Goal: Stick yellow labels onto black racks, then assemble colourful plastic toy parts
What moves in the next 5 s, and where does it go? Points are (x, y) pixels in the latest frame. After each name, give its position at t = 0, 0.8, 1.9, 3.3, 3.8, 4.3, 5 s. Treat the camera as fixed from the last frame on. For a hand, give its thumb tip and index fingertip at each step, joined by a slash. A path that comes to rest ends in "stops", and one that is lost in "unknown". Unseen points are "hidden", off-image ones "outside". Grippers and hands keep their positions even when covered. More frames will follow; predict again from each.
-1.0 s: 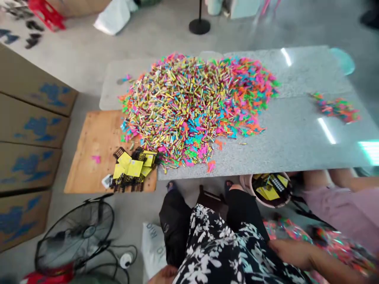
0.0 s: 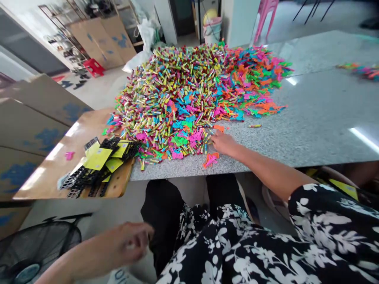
pink and orange toy guns: (211, 160) (219, 156) (206, 158) (341, 105) (341, 105) (341, 105) hidden
orange toy gun: (219, 129) (219, 129) (219, 129) (219, 129) (220, 123) (227, 127) (232, 134)
gold foil dart: (255, 126) (255, 126) (255, 126) (255, 126) (251, 128) (233, 139) (241, 136)
pink foil dart: hidden (258, 168) (217, 163) (330, 99) (330, 99) (330, 99) hidden
left hand: (151, 242)/(159, 233) (218, 158)/(212, 154) (213, 161)/(207, 170) (211, 135)/(211, 131) (224, 128)/(221, 127) (223, 129)/(217, 131) (229, 135)/(223, 137)
right hand: (215, 145)/(213, 145) (251, 169)/(251, 166) (220, 163)/(218, 163) (272, 125)/(269, 123) (246, 129)/(246, 134) (233, 140)/(232, 140) (240, 136)/(239, 140)

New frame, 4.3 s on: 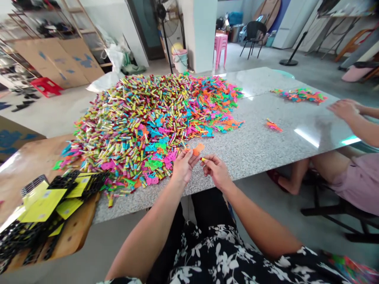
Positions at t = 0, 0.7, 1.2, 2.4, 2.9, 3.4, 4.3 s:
orange toy gun: (198, 149) (203, 156) (204, 153) (270, 125) hidden hidden hidden
gold foil dart: (204, 160) (209, 158) (210, 160) (274, 122) hidden hidden hidden
pink toy gun: hidden hidden hidden (171, 152) (185, 156) (188, 157) (273, 126)
gold foil dart: hidden hidden hidden (184, 154) (198, 151) (195, 155) (268, 122)
left hand: (195, 150)/(190, 152) (200, 156)/(196, 157) (201, 155)/(197, 157) (176, 148)/(172, 149) (185, 149)/(183, 151) (186, 149)/(184, 150) (167, 153)/(162, 149)
right hand: (204, 160)/(205, 160) (210, 156)/(210, 159) (211, 158)/(211, 159) (189, 162)/(187, 158) (196, 152)/(198, 154) (196, 156)/(197, 155) (180, 172)/(182, 166)

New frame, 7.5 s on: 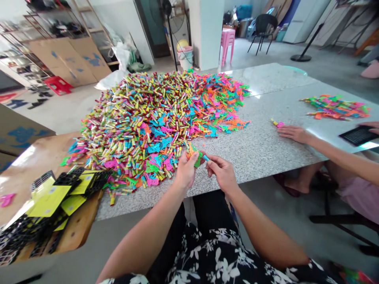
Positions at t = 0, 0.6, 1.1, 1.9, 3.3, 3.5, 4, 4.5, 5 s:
orange and green toy guns: (196, 156) (265, 123) (265, 123) (265, 123) (265, 123) (265, 123) hidden hidden hidden
blue foil dart: (205, 158) (284, 119) (284, 119) (284, 119) (284, 119) (284, 119) hidden hidden hidden
blue toy gun: hidden hidden (150, 135) (154, 141) (259, 133) stops
blue toy gun: hidden hidden hidden hidden (178, 164) (180, 163) (180, 159) (190, 155) (190, 153)
gold foil dart: hidden hidden (190, 155) (192, 156) (252, 132) hidden hidden hidden hidden
gold foil dart: hidden hidden hidden hidden (188, 159) (187, 158) (201, 158) stops
left hand: (200, 152)/(196, 154) (176, 146)/(171, 139) (159, 136)/(154, 137) (169, 142)/(164, 144) (187, 161)/(185, 159) (189, 161)/(188, 160) (176, 149)/(179, 153) (187, 154)/(183, 157) (187, 153)/(183, 158)
right hand: (208, 161)/(205, 157) (245, 144)/(241, 142) (192, 160)/(191, 159) (194, 156)/(196, 154) (222, 141)/(221, 140) (190, 161)/(188, 161) (200, 161)/(204, 165) (199, 162)/(201, 161) (200, 161)/(200, 163)

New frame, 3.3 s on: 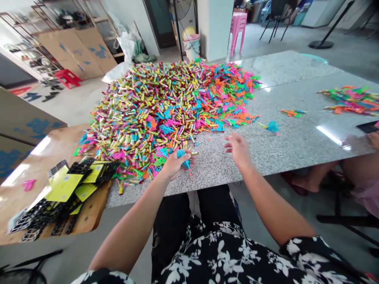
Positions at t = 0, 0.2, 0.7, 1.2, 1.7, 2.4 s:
blue toy gun: (183, 158) (185, 157) (185, 153) (196, 149) (196, 147) (211, 146)
gold foil dart: (193, 153) (192, 152) (206, 152) (205, 155) (204, 154) (219, 152)
left hand: (193, 154)/(191, 153) (194, 155)/(194, 154) (181, 142)/(185, 147) (193, 147)/(188, 151) (192, 146)/(188, 151) (190, 152)/(190, 154)
right hand: (229, 135)/(228, 134) (196, 155)/(193, 154) (206, 155)/(209, 159) (205, 155)/(207, 155) (206, 155)/(205, 157) (220, 148)/(222, 151)

